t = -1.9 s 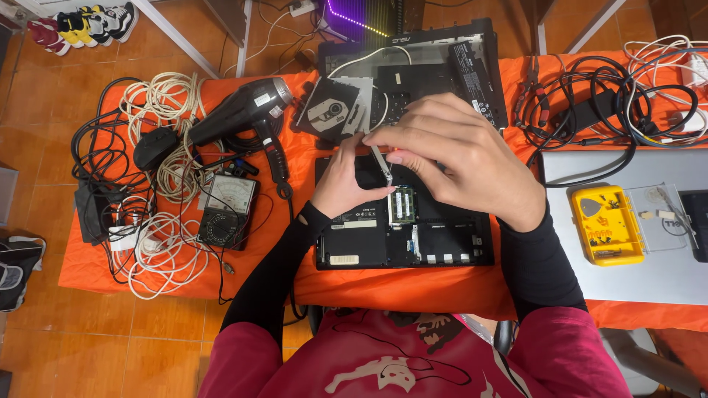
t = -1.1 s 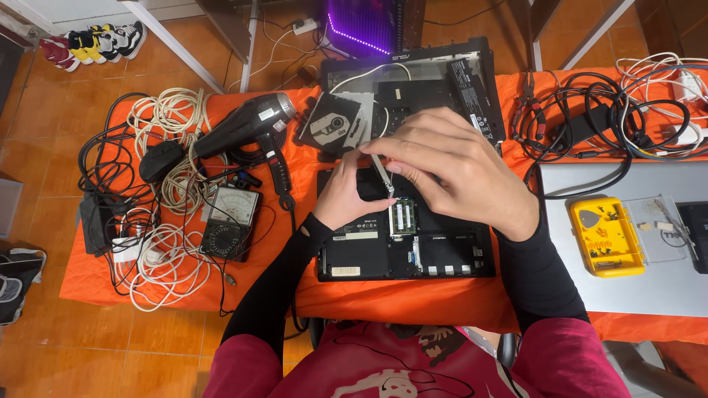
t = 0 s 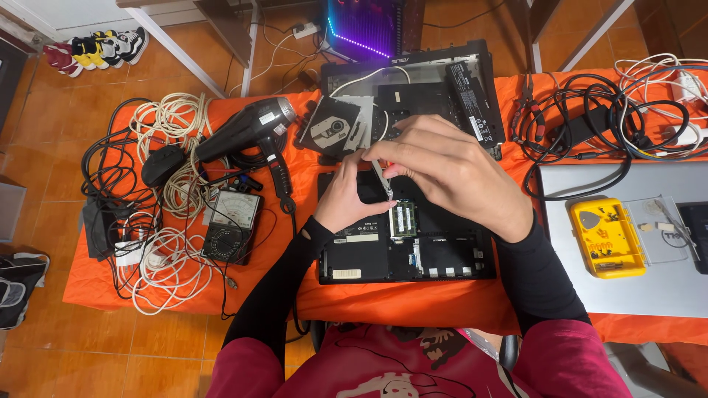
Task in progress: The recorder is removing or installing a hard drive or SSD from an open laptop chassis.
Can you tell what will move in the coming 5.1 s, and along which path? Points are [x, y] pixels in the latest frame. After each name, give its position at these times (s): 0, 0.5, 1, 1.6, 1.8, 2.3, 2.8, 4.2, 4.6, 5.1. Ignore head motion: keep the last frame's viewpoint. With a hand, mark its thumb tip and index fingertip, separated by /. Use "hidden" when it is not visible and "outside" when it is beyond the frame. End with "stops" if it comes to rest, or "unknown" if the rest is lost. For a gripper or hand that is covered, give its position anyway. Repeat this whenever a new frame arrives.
silver SSD in metal bracket: [382, 177] [384, 181] [380, 177] [361, 175] [369, 185] [379, 180] [379, 195] [389, 195] [384, 196] [385, 191]
yellow and red screwdriver: [391, 165] [391, 168] [393, 167] [400, 156] [383, 180] [399, 174] [398, 185] [396, 181] [395, 188] [455, 199]
left hand: [393, 204]/[365, 149] [394, 204]/[365, 150] [394, 207]/[364, 149] [332, 195]/[376, 163] [341, 198]/[389, 175] [395, 240]/[366, 166] [399, 234]/[357, 169] [394, 236]/[373, 161] [396, 235]/[370, 163] [399, 222]/[364, 159]
right hand: [389, 173]/[371, 151] [393, 173]/[372, 153] [390, 173]/[373, 150] [378, 208]/[373, 123] [368, 232]/[358, 146] [369, 208]/[385, 170] [369, 214]/[402, 192] [407, 239]/[380, 155] [404, 234]/[377, 155] [410, 201]/[439, 201]

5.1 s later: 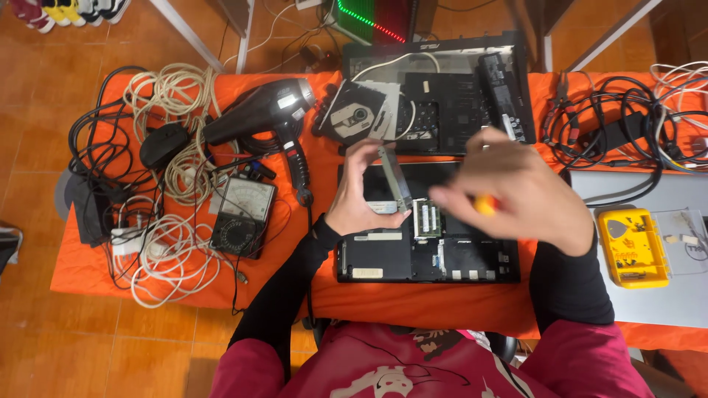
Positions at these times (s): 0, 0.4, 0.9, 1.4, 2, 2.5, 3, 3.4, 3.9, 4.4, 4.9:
silver SSD in metal bracket: [395, 180] [391, 178] [394, 176] [396, 177] [393, 175] [389, 180] [389, 185] [377, 181] [366, 184] stops
yellow and red screwdriver: [483, 203] outside [687, 381] [692, 362] [683, 355] [684, 351] [638, 222] outside outside outside [694, 313]
left hand: [406, 212]/[377, 146] [401, 214]/[376, 148] [404, 211]/[382, 145] [405, 215]/[384, 147] [401, 214]/[380, 146] [398, 216]/[377, 150] [397, 216]/[377, 153] [386, 218]/[372, 150] [373, 217]/[357, 156] stops
right hand: [436, 202]/[463, 202] outside/[640, 390] outside/[699, 373] outside outside/[692, 351] outside/[692, 353] [696, 270]/[622, 265] outside outside outside outside

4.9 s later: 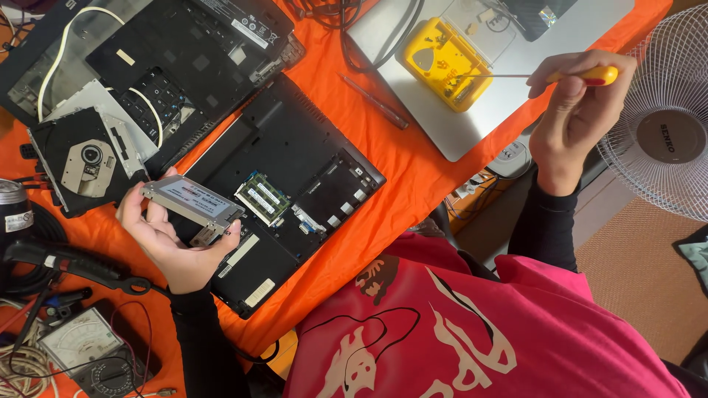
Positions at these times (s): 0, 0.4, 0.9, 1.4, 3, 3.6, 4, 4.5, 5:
silver SSD in metal bracket: [193, 203] [192, 204] [195, 202] [198, 202] [203, 195] [210, 191] [209, 192] [216, 199] [211, 200]
yellow and red screwdriver: [555, 76] [555, 76] [549, 74] [545, 75] outside [86, 156] [83, 150] [87, 147] [82, 152]
left hand: [237, 225]/[146, 190] [236, 225]/[146, 192] [240, 223]/[148, 189] [240, 220]/[151, 189] [246, 212]/[140, 179] [255, 208]/[147, 181] [254, 209]/[145, 180] [261, 217]/[164, 209] [257, 216]/[160, 218]
right hand: [569, 80]/[574, 74] [570, 79]/[574, 74] [563, 76]/[568, 71] [555, 78]/[563, 72] outside [52, 160]/[102, 99] [50, 154]/[99, 101] [48, 150]/[103, 97] [41, 159]/[96, 97]

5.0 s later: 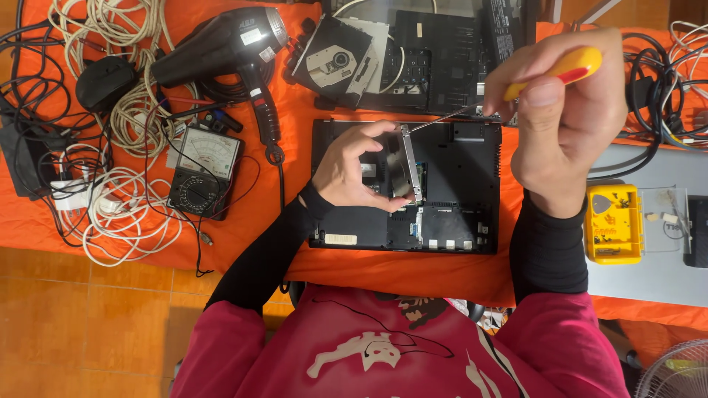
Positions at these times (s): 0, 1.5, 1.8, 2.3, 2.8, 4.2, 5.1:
yellow and red screwdriver: [513, 92] [471, 92] [467, 93] [468, 94] [476, 92] [474, 97] [472, 100]
left hand: [406, 199]/[378, 144] [405, 196]/[378, 139] [406, 194]/[376, 138] [403, 195]/[376, 139] [404, 195]/[376, 141] [402, 192]/[408, 149] [401, 193]/[408, 149]
right hand: [540, 84]/[540, 76] [476, 80]/[499, 31] [467, 85]/[482, 38] [469, 89]/[483, 52] [480, 83]/[487, 46] [477, 96]/[485, 62] [488, 87]/[485, 52]

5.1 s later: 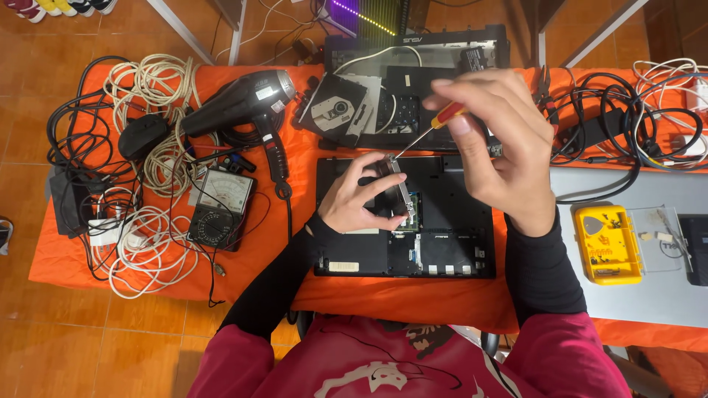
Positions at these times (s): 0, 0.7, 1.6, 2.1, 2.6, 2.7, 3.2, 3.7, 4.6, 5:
right hand: [449, 112]/[441, 87] [446, 120]/[440, 91] [443, 120]/[438, 98] [439, 121]/[433, 100] [433, 122]/[439, 95] [430, 125]/[440, 98] [433, 125]/[430, 98] [437, 123]/[432, 101] [427, 126]/[436, 112] [439, 124]/[441, 104]

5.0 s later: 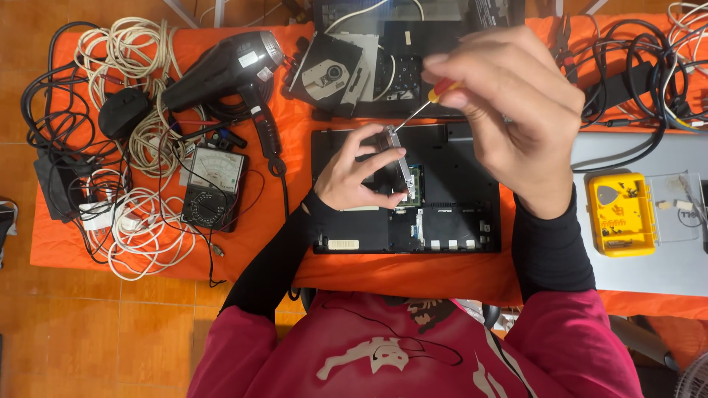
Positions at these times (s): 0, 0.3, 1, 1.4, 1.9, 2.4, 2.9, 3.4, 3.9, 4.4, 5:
silver SSD in metal bracket: [397, 161] [399, 166] [400, 165] [402, 164] [397, 166] [370, 142] [363, 142] [368, 146] [377, 145] [383, 156] [375, 151]
yellow and red screwdriver: [435, 96] [435, 103] [435, 106] [431, 108] [434, 110] [489, 113] [396, 135] [385, 141] [388, 133] [390, 136] [389, 141]
left hand: [401, 197]/[402, 152] [401, 197]/[404, 155] [403, 199]/[405, 156] [407, 198]/[408, 154] [404, 200]/[404, 155] [386, 176]/[352, 120] [376, 176]/[334, 122] [382, 195]/[344, 126] [388, 192]/[354, 115] [391, 191]/[371, 117] [387, 192]/[352, 117]
right hand: [442, 96]/[444, 71] [431, 101]/[446, 82] [429, 105]/[441, 81] [428, 97]/[427, 69] [438, 101]/[439, 73] [485, 116]/[505, 96] [380, 181]/[371, 87] [383, 199]/[371, 94] [401, 194]/[377, 97] [403, 200]/[377, 103] [395, 201]/[375, 100]

